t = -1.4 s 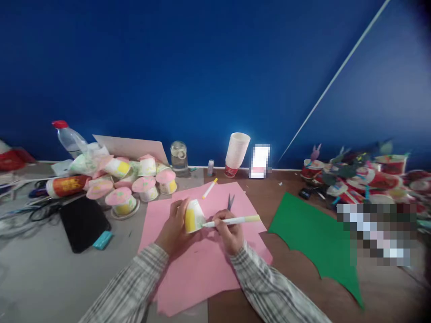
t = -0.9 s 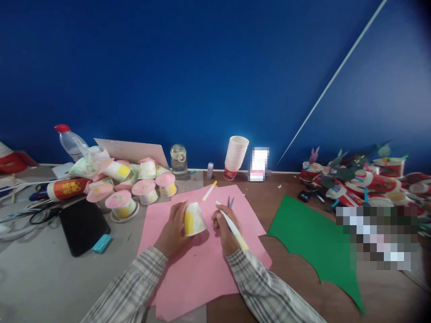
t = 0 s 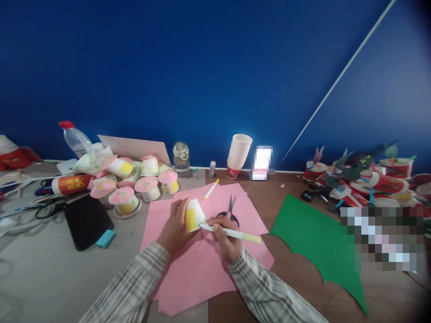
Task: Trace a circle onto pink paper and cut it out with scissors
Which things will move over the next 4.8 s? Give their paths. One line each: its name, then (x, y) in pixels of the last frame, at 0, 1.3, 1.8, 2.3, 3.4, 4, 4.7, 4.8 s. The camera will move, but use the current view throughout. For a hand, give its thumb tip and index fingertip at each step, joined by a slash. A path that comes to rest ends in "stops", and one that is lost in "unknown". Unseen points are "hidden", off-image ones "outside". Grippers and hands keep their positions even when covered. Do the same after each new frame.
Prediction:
white marker with pale yellow-green cap: (231, 232) (230, 232) (232, 230) (223, 230) (211, 244) (214, 241) (215, 241) (221, 240)
right hand: (215, 225)/(208, 225) (215, 225)/(208, 228) (222, 220)/(216, 213) (215, 226)/(211, 209) (205, 228)/(199, 225) (207, 230)/(200, 221) (206, 230)/(200, 221) (210, 230)/(206, 218)

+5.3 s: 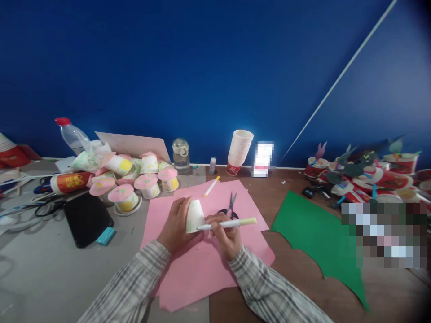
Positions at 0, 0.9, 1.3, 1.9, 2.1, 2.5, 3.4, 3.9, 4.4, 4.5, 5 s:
white marker with pale yellow-green cap: (227, 224) (225, 226) (224, 226) (227, 223) (225, 224) (228, 222) (227, 222) (227, 220) (230, 219) (228, 220) (237, 219)
right hand: (213, 223)/(207, 223) (212, 224)/(206, 226) (211, 225)/(206, 227) (215, 221)/(209, 224) (214, 222)/(208, 226) (216, 219)/(209, 223) (216, 219)/(210, 225) (218, 216)/(212, 223) (220, 215)/(214, 221) (218, 217)/(212, 222) (226, 213)/(219, 205)

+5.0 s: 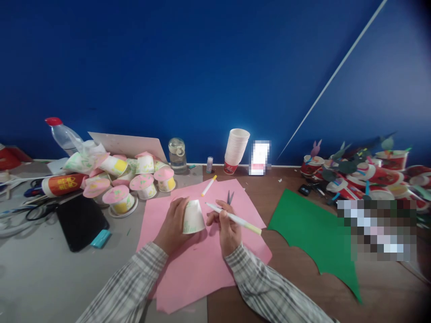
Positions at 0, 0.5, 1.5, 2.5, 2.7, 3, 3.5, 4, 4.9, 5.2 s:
white marker with pale yellow-green cap: (234, 218) (213, 234) (221, 238) (219, 219) (221, 218) stops
right hand: (223, 212)/(216, 204) (208, 225)/(199, 215) (209, 226)/(203, 215) (207, 221)/(200, 223) (210, 218)/(203, 220) (210, 219)/(202, 223) (213, 217)/(205, 222) (210, 218)/(203, 223) (216, 213)/(206, 218) (212, 216)/(205, 221)

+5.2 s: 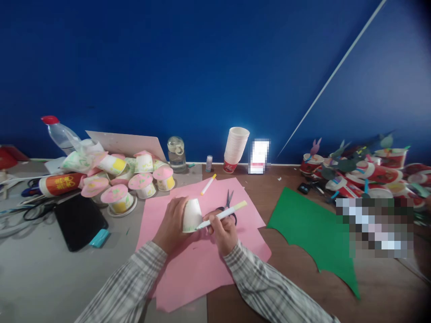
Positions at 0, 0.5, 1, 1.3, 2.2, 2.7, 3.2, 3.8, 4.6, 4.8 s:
white marker with pale yellow-green cap: (222, 215) (223, 216) (230, 223) (214, 233) (205, 241) (222, 236) (226, 227) stops
right hand: (211, 215)/(204, 220) (213, 215)/(204, 221) (217, 213)/(213, 205) (208, 225)/(200, 214) (201, 226)/(191, 221) (210, 229)/(201, 216) (209, 220)/(204, 221) (209, 221)/(204, 221) stops

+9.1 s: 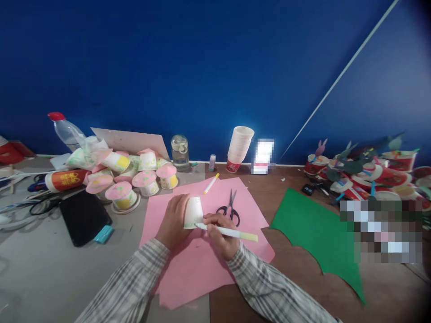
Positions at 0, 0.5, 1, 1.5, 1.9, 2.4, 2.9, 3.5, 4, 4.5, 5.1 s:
white marker with pale yellow-green cap: (226, 231) (231, 228) (230, 228) (231, 228) (230, 226) (229, 229) (227, 228) (216, 236) (211, 241) (234, 226) (225, 221)
right hand: (210, 225)/(204, 224) (214, 221)/(208, 223) (214, 220)/(208, 222) (214, 220)/(208, 223) (215, 218)/(209, 222) (212, 222)/(207, 226) (214, 216)/(211, 207) (212, 221)/(204, 210) (208, 219)/(199, 214) (216, 221)/(211, 213) (207, 223)/(204, 221)

